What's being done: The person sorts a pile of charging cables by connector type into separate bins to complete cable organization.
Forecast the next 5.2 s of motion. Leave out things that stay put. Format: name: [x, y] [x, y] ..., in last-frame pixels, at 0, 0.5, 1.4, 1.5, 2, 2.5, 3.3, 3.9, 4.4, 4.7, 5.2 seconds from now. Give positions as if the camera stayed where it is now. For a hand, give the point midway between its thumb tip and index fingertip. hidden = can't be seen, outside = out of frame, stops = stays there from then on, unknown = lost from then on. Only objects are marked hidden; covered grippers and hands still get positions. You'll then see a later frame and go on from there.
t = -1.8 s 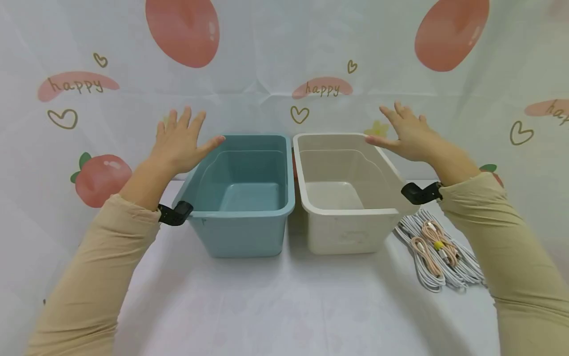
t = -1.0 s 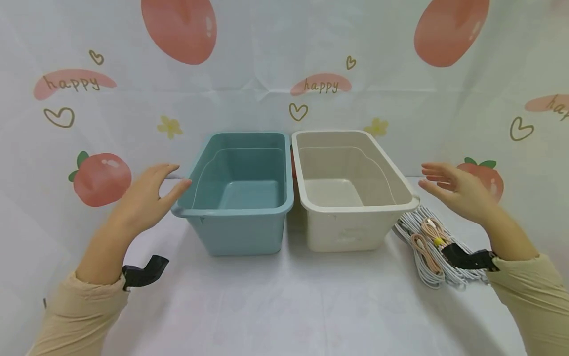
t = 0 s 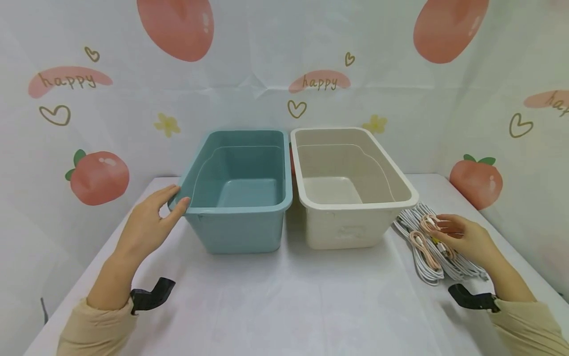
coiled pink charging cable: [430, 225] [430, 225] [437, 222] [439, 219] [443, 203] [441, 180] [368, 151] [303, 144] [270, 135] [261, 132] [260, 133]
right hand: [433, 227] [442, 233] [448, 226] [449, 222] [451, 206] [451, 182] [382, 158] [313, 149] [274, 135] [262, 129] [260, 128]

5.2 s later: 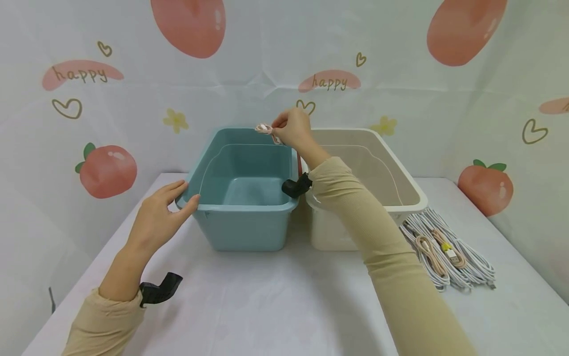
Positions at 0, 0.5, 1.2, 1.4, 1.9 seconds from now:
coiled pink charging cable: [269, 133] [270, 140] [265, 192] stops
right hand: [269, 127] [270, 134] [271, 134] [277, 130] [299, 133]

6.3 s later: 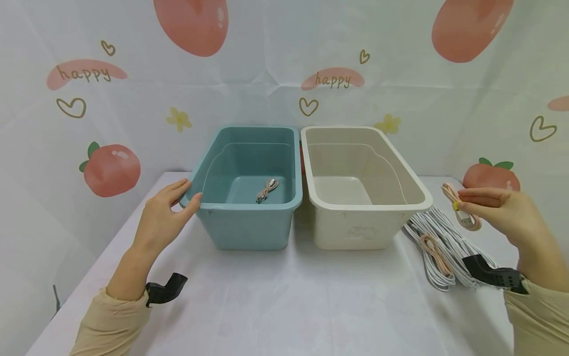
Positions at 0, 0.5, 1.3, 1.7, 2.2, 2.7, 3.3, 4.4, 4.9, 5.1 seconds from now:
pink charging cable with yellow tie: [461, 208] [440, 192] [370, 171] [335, 166] [299, 150] [274, 142] [268, 144] [245, 187] stops
right hand: [456, 200] [438, 185] [364, 166] [328, 161] [293, 144] [266, 135] [260, 138] [256, 136] [271, 138] [283, 138]

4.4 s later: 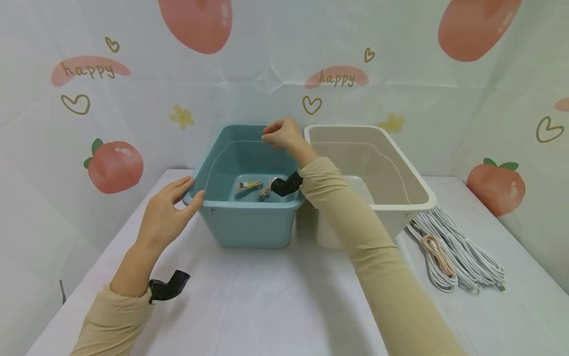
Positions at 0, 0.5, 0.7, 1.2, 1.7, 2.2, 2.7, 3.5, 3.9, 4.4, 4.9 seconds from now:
right hand: [259, 135] [274, 137] [287, 137] [322, 143] [359, 155] [411, 173] [453, 194] [441, 242] [439, 251] [438, 251] [440, 244]

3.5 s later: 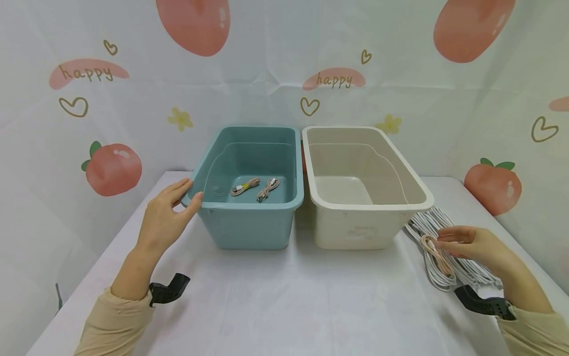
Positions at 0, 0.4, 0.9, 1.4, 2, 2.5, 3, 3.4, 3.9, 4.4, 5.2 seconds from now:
looped pink charging cable: [437, 255] [437, 255] [437, 254] [437, 247] [443, 228] [457, 217] [458, 201] [447, 191] [426, 176] [393, 159] [338, 147]
right hand: [439, 242] [437, 250] [436, 250] [438, 244] [445, 230] [459, 219] [463, 204] [450, 193] [428, 177] [394, 161] [338, 150]

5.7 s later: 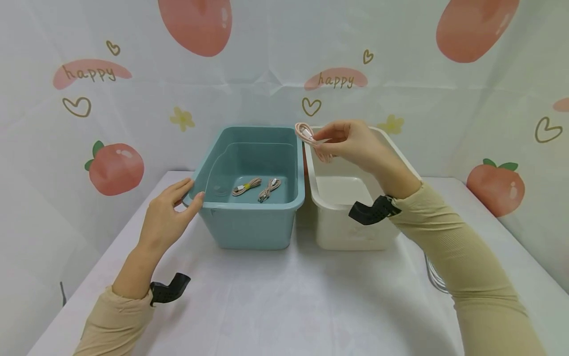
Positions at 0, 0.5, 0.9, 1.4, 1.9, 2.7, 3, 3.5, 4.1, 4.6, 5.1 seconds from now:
looped pink charging cable: [314, 142] [287, 138] [269, 140] [263, 142] [258, 146] [245, 197] stops
right hand: [312, 143] [285, 137] [266, 138] [257, 140] [254, 139] [276, 128] [298, 131] [341, 146] [398, 165] [449, 183] [460, 216]

